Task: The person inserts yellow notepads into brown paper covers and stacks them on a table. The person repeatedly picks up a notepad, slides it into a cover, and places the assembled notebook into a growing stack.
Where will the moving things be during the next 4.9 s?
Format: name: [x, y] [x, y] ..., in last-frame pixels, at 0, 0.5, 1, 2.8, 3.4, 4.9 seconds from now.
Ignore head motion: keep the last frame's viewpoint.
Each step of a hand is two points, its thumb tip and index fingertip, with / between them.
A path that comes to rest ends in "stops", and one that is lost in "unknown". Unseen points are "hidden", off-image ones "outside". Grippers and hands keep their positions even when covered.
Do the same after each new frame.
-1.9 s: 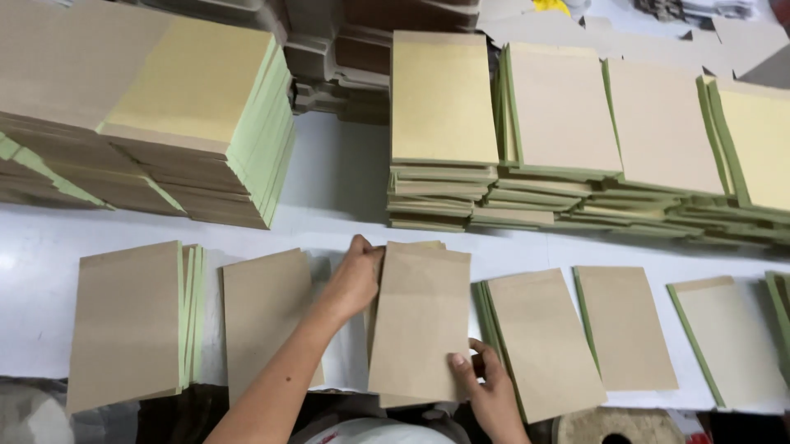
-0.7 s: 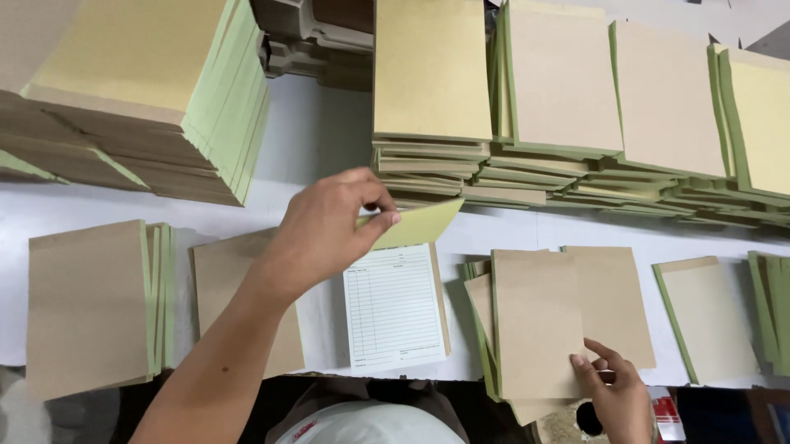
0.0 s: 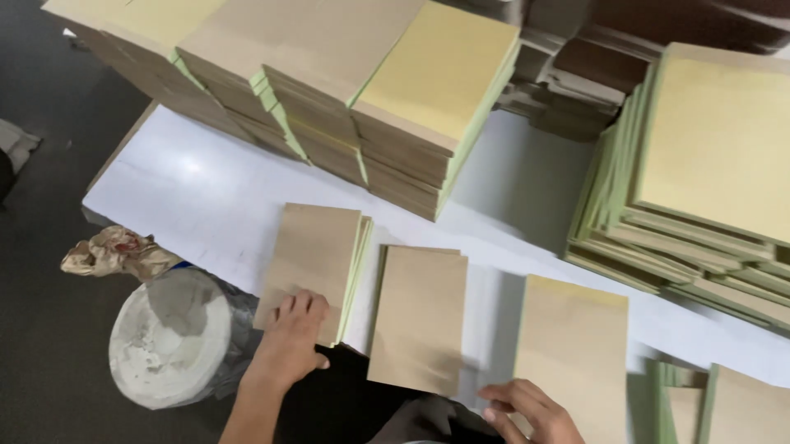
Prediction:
stack of brown notepads with green edges: [310, 271] [291, 286] [275, 302] hidden [267, 307] outside
left hand: [329, 357]/[330, 314] [272, 313]/[256, 303] [269, 329]/[276, 331] unknown
right hand: [490, 408]/[487, 390] [313, 328]/[339, 300] [319, 353]/[340, 303] [322, 232]/[318, 196] [298, 306]/[326, 266] outside

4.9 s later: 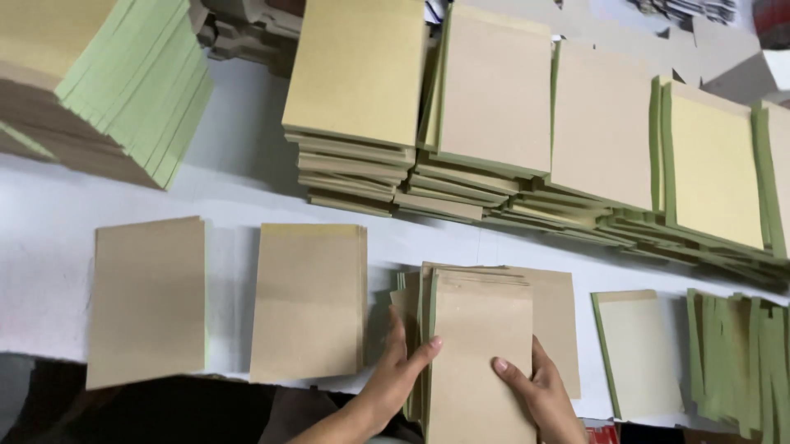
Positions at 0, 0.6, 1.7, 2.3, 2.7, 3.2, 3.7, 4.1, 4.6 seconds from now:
brown notepad with yellow binding strip: [306, 302] [306, 302] [306, 302] [329, 290] [312, 297] [335, 295] [337, 303] [352, 317] [553, 361]
brown-covered notepad: hidden hidden hidden hidden hidden hidden [288, 262] [288, 262] [297, 298]
left hand: [435, 334]/[390, 307] [435, 329]/[398, 303] [445, 322]/[412, 276] [346, 339]/[338, 332] [348, 211]/[335, 207] [309, 281]/[307, 222] [289, 381]/[281, 357] [276, 375]/[285, 355] [254, 210]/[260, 209]
right hand: [495, 354]/[510, 332] [503, 349]/[516, 322] [504, 339]/[505, 314] [571, 364]/[582, 338] [435, 381]/[442, 354] [381, 336]/[396, 328] [427, 359]/[445, 351] [385, 353]/[418, 352] [543, 420]/[582, 408]

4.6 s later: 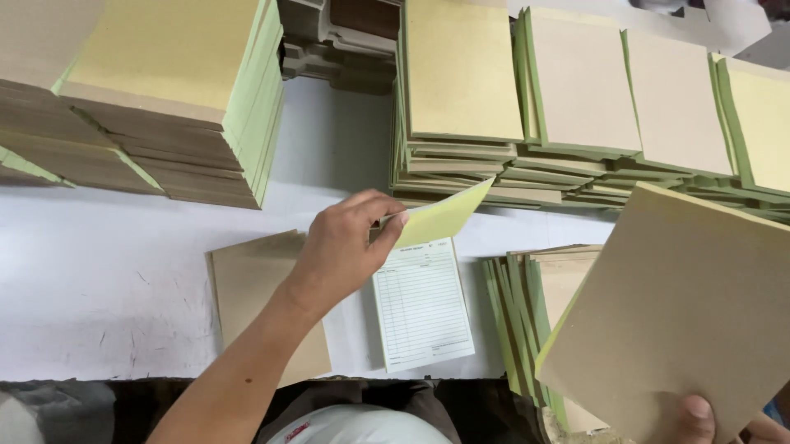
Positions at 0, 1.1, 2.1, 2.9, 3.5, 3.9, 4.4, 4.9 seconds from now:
brown notepad with yellow binding strip: [667, 321] [356, 304] [253, 305] stops
brown-covered notepad: [422, 300] [439, 288] [419, 299] [425, 302] outside [741, 371] [733, 349] [714, 312]
brown-covered notepad: [638, 296] [638, 296] [638, 296] [638, 296] [585, 286] [613, 303] [667, 297] [676, 298]
left hand: [406, 221]/[402, 222] [321, 310]/[322, 277] [379, 295]/[369, 252] [368, 236]/[375, 235] [604, 360]/[597, 341] [619, 267]/[618, 264] [667, 252]/[656, 254] [676, 300]/[656, 300]
right hand: [676, 370]/[698, 357] [447, 326]/[470, 308] [439, 337]/[473, 312] [469, 382]/[480, 365] outside outside [783, 400]/outside [775, 363]/[779, 361]

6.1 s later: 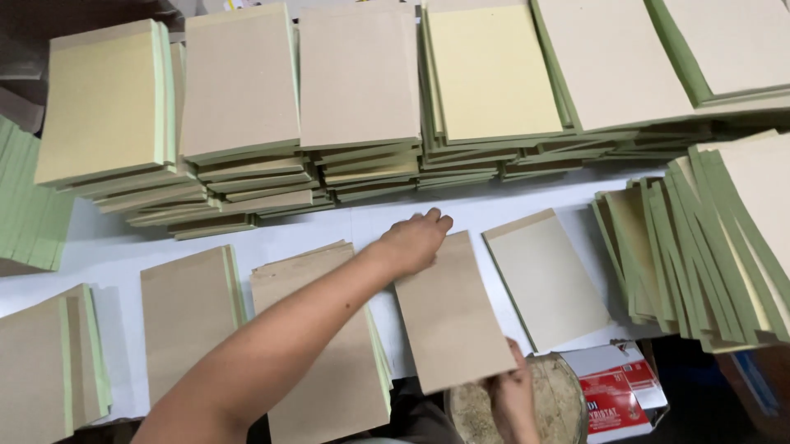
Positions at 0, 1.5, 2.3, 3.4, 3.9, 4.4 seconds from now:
brown-covered notepad: [454, 311] [440, 313] [440, 313] [460, 326] [439, 319] [404, 308]
left hand: [439, 263]/[452, 228] [253, 308]/[258, 306] [329, 416]/[316, 408] [327, 351]/[331, 353] [211, 360]/[200, 343] [173, 352]/[175, 343]
right hand: [500, 351]/[495, 337] [477, 336]/[507, 320] [481, 359]/[511, 343] [502, 364]/[523, 351] unknown

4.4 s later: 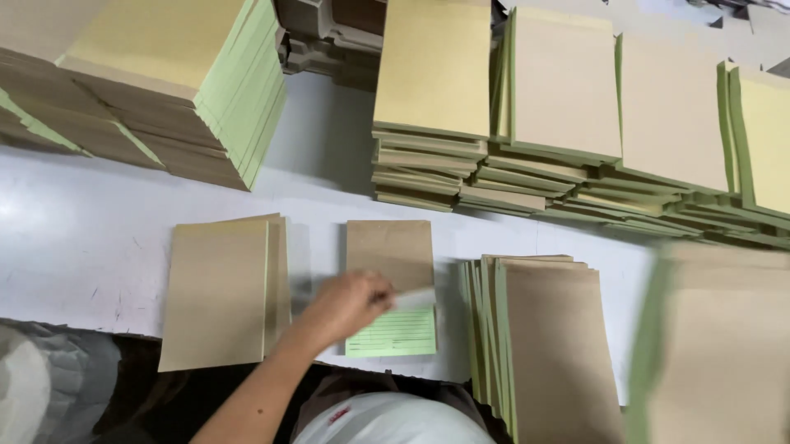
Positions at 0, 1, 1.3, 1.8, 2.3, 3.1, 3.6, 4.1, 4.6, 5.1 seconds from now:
brown notepad with yellow binding strip: [216, 296] [216, 296] [216, 296] [220, 277] [182, 273] [170, 272] [183, 298] [401, 278] [242, 265] [227, 269]
brown-covered notepad: [722, 364] [564, 372] [473, 330] stops
brown-covered notepad: [389, 287] [391, 287] [400, 272] [396, 278] [396, 278] [426, 287] [386, 278] [380, 338] hidden hidden
left hand: [391, 306]/[386, 296] [408, 232]/[405, 228] [379, 295]/[375, 287] [216, 316]/[214, 307] [160, 201]/[150, 203] [124, 249]/[114, 235] [129, 269]/[138, 244] [357, 262]/[355, 235] [207, 268]/[176, 227] [385, 341]/[394, 312]
right hand: [621, 412]/[630, 393] [634, 418]/[651, 422] [493, 346]/[500, 335] [400, 311]/[443, 290] [399, 314]/[446, 298] [445, 335]/[469, 339] [397, 327]/[432, 317] [440, 331]/[436, 327] [289, 328]/[324, 283] [441, 331]/[455, 310]

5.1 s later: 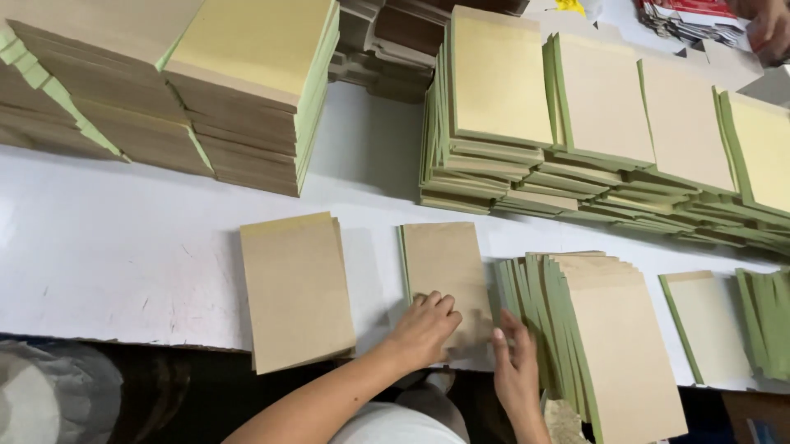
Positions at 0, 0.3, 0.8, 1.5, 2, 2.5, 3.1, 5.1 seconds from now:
brown-covered notepad: [623, 358] [623, 358] [623, 358] [623, 358] [623, 358] [623, 358] [731, 387] [669, 338]
brown-covered notepad: [446, 286] [462, 280] [482, 271] [493, 328] outside outside outside outside
brown notepad with yellow binding strip: hidden hidden hidden [435, 290] [435, 290] [435, 290] [435, 290] [522, 269]
left hand: [444, 353]/[448, 324] [457, 257]/[447, 257] [461, 268]/[449, 254] [411, 265]/[403, 258] [579, 422]/[565, 387] [617, 428]/[616, 413] [759, 317]/[741, 308] [522, 276]/[492, 247]
right hand: [493, 335]/[500, 314] [494, 351]/[499, 336] [499, 343]/[480, 339] [485, 380]/[490, 355] outside outside outside outside

